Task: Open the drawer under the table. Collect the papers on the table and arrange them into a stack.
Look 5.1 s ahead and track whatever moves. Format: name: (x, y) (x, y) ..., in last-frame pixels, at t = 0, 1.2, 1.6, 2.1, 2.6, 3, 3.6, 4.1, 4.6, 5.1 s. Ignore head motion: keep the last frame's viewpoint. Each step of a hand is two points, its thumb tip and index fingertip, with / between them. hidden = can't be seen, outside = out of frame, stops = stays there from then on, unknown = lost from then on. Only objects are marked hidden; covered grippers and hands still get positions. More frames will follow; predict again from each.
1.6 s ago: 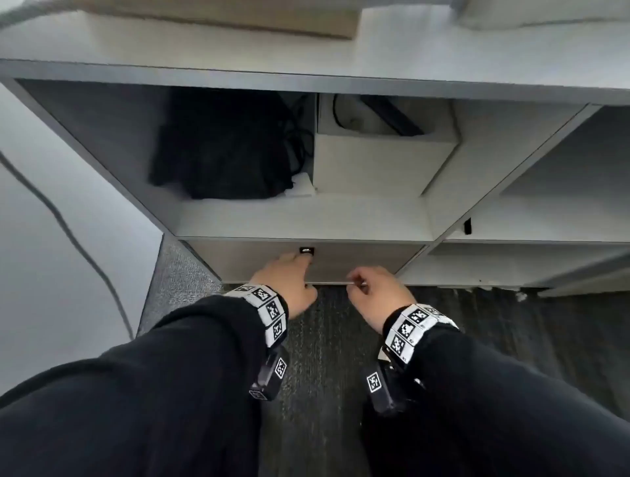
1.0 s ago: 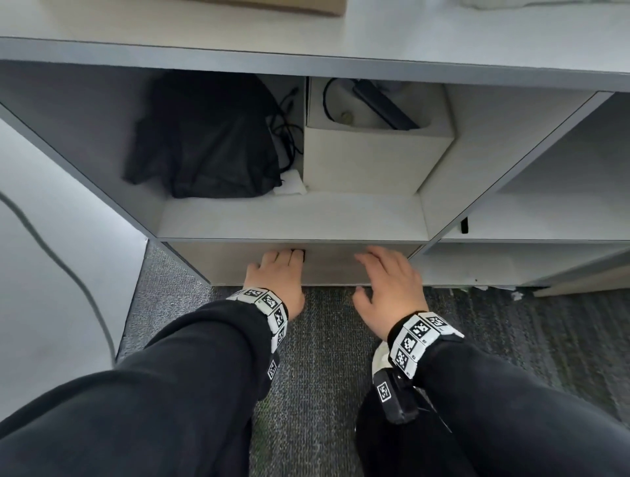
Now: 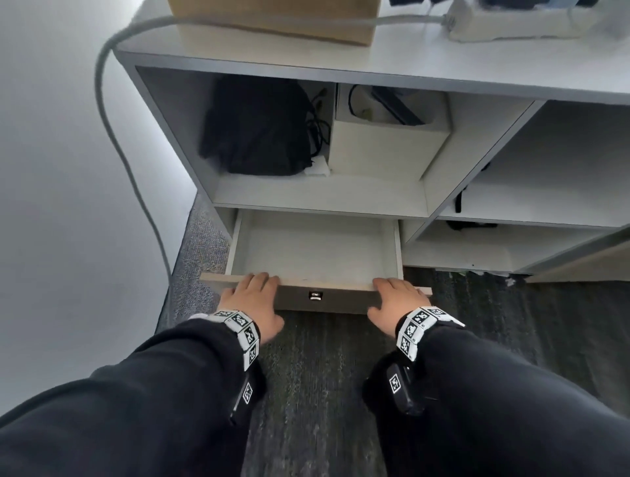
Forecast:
wood-front drawer: (315, 262) (330, 356) (330, 356) hidden hidden hidden hidden hidden hidden hidden
left hand: (278, 315)/(278, 274) (354, 374)/(348, 348) unknown
right hand: (371, 307)/(375, 280) (426, 367)/(417, 349) unknown

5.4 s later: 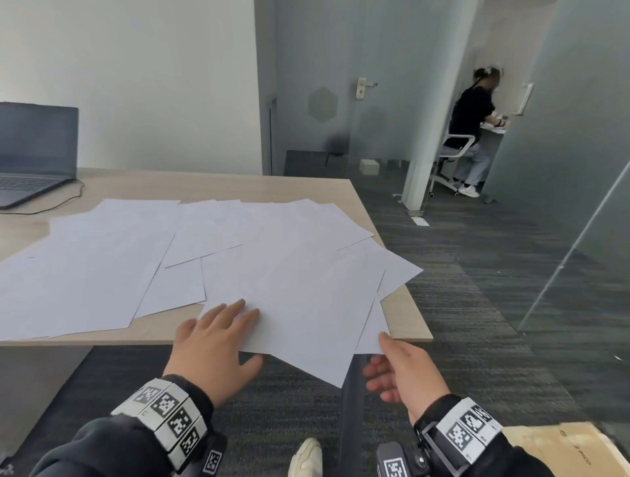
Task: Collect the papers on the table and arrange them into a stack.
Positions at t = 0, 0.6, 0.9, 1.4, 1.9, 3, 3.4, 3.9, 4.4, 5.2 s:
stack of white paper: (317, 307) (327, 313) (325, 324) (338, 357) (356, 306) (286, 214) (354, 237) (544, 277) (511, 280) (406, 296)
white paper sheet: hidden hidden hidden hidden hidden hidden (417, 269) (368, 289) (363, 271) (362, 260)
left hand: (264, 352)/(260, 308) (245, 349)/(270, 339) (268, 362)/(275, 336) (278, 360)/(276, 314) (278, 323)/(265, 293) (252, 246)/(246, 233) (284, 257)/(271, 231) (336, 339)/(331, 304) (314, 292)/(311, 315) (317, 284)/(328, 285)
right hand: (379, 334)/(372, 363) (366, 330)/(346, 350) (362, 331)/(352, 335) (371, 336)/(361, 338) (386, 342)/(390, 323) (321, 255)/(322, 247) (380, 276)/(375, 276) (525, 317)/(523, 305) (491, 307)/(494, 305) (429, 314)/(426, 308)

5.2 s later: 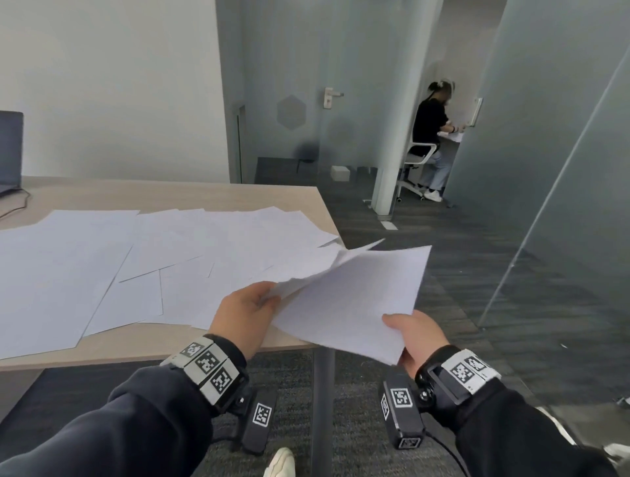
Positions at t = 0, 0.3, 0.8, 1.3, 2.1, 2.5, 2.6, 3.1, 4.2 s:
stack of white paper: (359, 300) (350, 316) (326, 314) (330, 319) (311, 347) (299, 351) (294, 332) (226, 287) (221, 285)
white paper sheet: (320, 268) (306, 302) hidden hidden hidden hidden hidden hidden hidden
few white paper sheets: (287, 234) (287, 234) (287, 234) (287, 234) (287, 234) (287, 234) (287, 234) (287, 234) (311, 261)
left hand: (276, 293)/(287, 293) (305, 345)/(318, 338) (320, 384)/(315, 322) (306, 357)/(298, 306) (261, 314)/(255, 294) (241, 314)/(241, 313) (239, 311)/(241, 317) (182, 297)/(188, 277) (175, 299)/(184, 277)
right hand: (385, 316)/(381, 311) (368, 294)/(355, 316) (352, 328)/(346, 330) (358, 335)/(349, 333) (352, 334)/(343, 331) (338, 337)/(325, 323) (333, 329)/(319, 318) (312, 271)/(307, 267) (327, 295)/(318, 295)

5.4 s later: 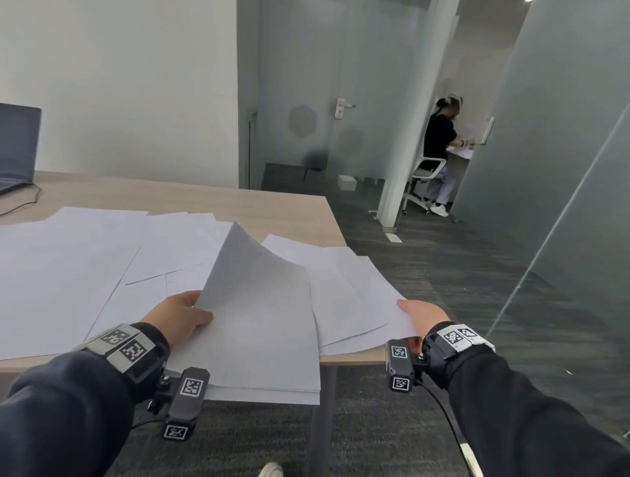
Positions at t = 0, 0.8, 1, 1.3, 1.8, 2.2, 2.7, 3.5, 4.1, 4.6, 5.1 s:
stack of white paper: (254, 325) (252, 320) (252, 317) (245, 314) (242, 315) (249, 315) (247, 307) (310, 241) (412, 269) (416, 280) (419, 287)
few white paper sheets: (349, 300) (350, 302) (349, 303) (359, 279) (334, 260) (253, 309) hidden hidden hidden hidden hidden
white paper sheet: hidden hidden hidden hidden hidden hidden hidden (246, 349) (272, 329) (271, 302) (265, 253)
left hand: (210, 320)/(219, 303) (204, 317)/(215, 304) (204, 317)/(213, 302) (199, 314)/(204, 301) (190, 305)/(199, 300) (200, 308)/(200, 302) (206, 315)/(209, 285) (255, 283)/(255, 266) (273, 397)/(268, 318) (261, 327)/(259, 335) (268, 289)/(273, 276)
right hand: (398, 300)/(397, 316) (391, 314)/(400, 323) (387, 322)/(395, 325) (418, 306)/(417, 304) (391, 294)/(387, 288) (316, 318)/(309, 314) (302, 321)/(310, 326) (332, 300)/(330, 285) (410, 304)/(411, 298) (416, 313)/(421, 311) (420, 318)/(422, 316)

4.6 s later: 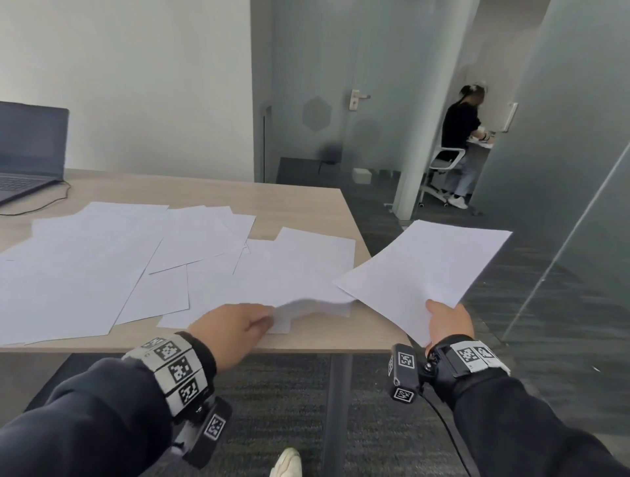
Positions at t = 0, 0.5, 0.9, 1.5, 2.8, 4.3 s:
stack of white paper: (431, 270) (435, 277) (449, 277) (460, 277) (317, 324) (312, 219)
white paper sheet: (285, 290) (280, 243) (285, 286) (273, 289) (276, 327) hidden
left hand: (276, 314)/(275, 323) (283, 278)/(288, 265) (315, 359)/(296, 300) (266, 323)/(274, 331) (257, 318)/(235, 294) (264, 244)/(267, 232)
right hand: (431, 303)/(436, 302) (435, 308)/(437, 307) (449, 310)/(452, 305) (461, 313)/(463, 305) (350, 343)/(346, 342) (341, 269)/(339, 259)

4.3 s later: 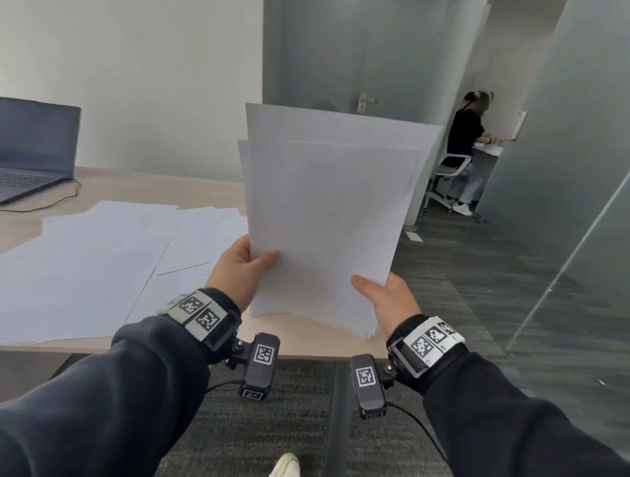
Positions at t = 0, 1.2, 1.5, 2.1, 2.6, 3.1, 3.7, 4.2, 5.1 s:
stack of white paper: (330, 226) (318, 278) (302, 297) (229, 302) stops
loose pile of white paper: (113, 268) (113, 268) (113, 268) (113, 268) (113, 268) (126, 272) (125, 258) (115, 256) (96, 265)
left hand: (277, 249)/(281, 237) (206, 310)/(207, 292) (202, 326)/(195, 299) (132, 329)/(109, 296) (71, 355)/(65, 309) (32, 369)/(63, 315) (28, 348)/(38, 345) outside outside
right hand: (352, 276)/(351, 266) (344, 300)/(343, 297) (358, 303)/(365, 280) (243, 297)/(234, 296) (161, 347)/(162, 314) (165, 331)/(161, 309) (202, 298)/(197, 292) (184, 289)/(182, 268) (207, 264)/(201, 274)

